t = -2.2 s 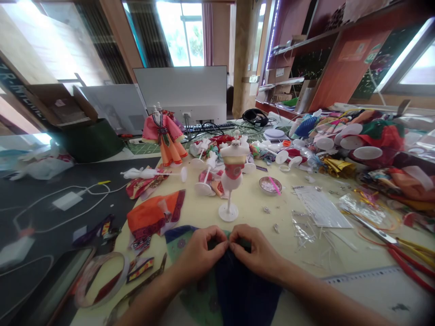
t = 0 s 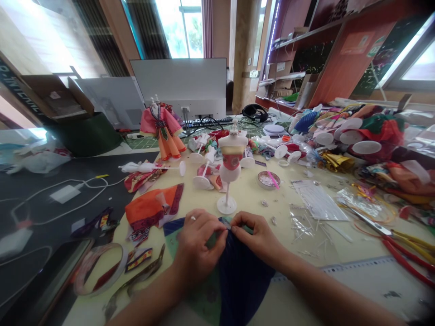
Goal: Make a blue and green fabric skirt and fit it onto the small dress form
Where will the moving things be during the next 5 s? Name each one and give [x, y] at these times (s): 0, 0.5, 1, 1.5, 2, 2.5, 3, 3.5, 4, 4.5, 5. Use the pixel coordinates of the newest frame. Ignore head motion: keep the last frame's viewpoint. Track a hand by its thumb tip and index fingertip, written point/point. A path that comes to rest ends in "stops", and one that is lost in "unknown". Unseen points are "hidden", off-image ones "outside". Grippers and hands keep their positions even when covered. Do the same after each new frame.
left hand: [222, 229]/[225, 232] [225, 230]/[228, 232] [224, 229]/[228, 232] [222, 228]/[225, 234] [222, 223]/[225, 221] [226, 227]/[226, 231] [225, 231]/[227, 235] [224, 230]/[229, 233] [224, 230]/[227, 233] [225, 232]/[227, 238] [226, 233]/[227, 238]
right hand: [234, 228]/[232, 233] [233, 231]/[231, 235] [233, 231]/[231, 235] [232, 230]/[230, 234] [231, 229]/[230, 233] [231, 230]/[229, 234] [234, 233]/[232, 237] [233, 231]/[235, 238] [234, 232]/[238, 238] [230, 236]/[233, 242] [233, 236]/[235, 243]

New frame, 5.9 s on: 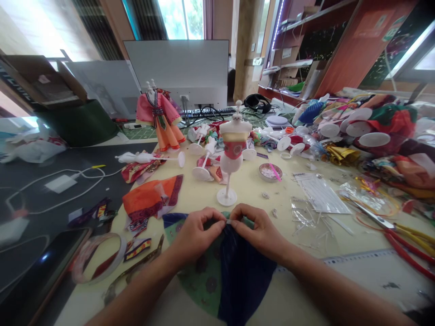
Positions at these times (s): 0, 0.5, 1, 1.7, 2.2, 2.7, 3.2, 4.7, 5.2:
right hand: [235, 222]/[236, 226] [234, 228]/[236, 235] [234, 227]/[236, 235] [233, 226]/[233, 235] [231, 224]/[233, 235] [232, 226]/[232, 235] [233, 227]/[231, 235] [235, 226]/[233, 232] [234, 225]/[232, 230]

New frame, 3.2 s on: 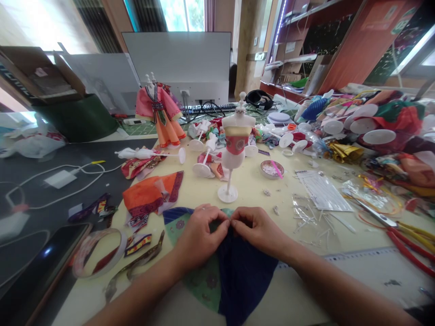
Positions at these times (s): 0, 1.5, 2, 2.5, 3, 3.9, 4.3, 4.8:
right hand: [234, 223]/[232, 231] [236, 222]/[234, 229] [235, 222]/[233, 227] [235, 223]/[232, 226] [235, 222]/[234, 226] [236, 222]/[234, 225] stops

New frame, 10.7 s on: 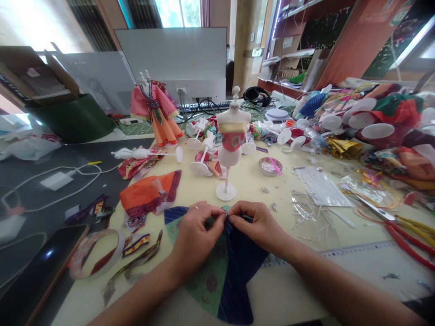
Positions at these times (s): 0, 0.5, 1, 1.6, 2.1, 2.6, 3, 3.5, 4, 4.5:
left hand: [221, 216]/[225, 216] [222, 216]/[225, 218] [220, 209]/[219, 214] [226, 218]/[222, 221] [226, 215]/[222, 219] [224, 212]/[218, 218] [225, 210]/[218, 217] [225, 212]/[217, 219] [225, 215]/[219, 219] [227, 214]/[220, 202]
right hand: [231, 217]/[230, 224] [231, 217]/[229, 223] [231, 215]/[230, 220] [232, 214]/[230, 217] [233, 216]/[230, 214] [249, 190]/[249, 194] [277, 157]/[278, 161] [268, 159]/[269, 156] [246, 202]/[239, 198] [237, 215]/[234, 207]

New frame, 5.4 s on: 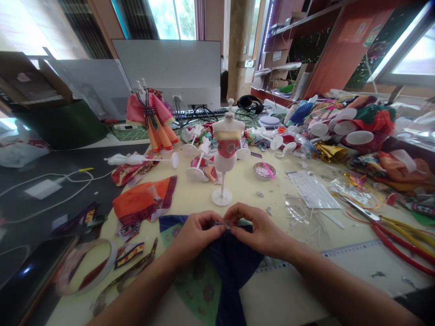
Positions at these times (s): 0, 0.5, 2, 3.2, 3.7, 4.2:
right hand: [233, 229]/[227, 223] [234, 231]/[232, 235] [236, 230]/[235, 234] [231, 228]/[229, 235] stops

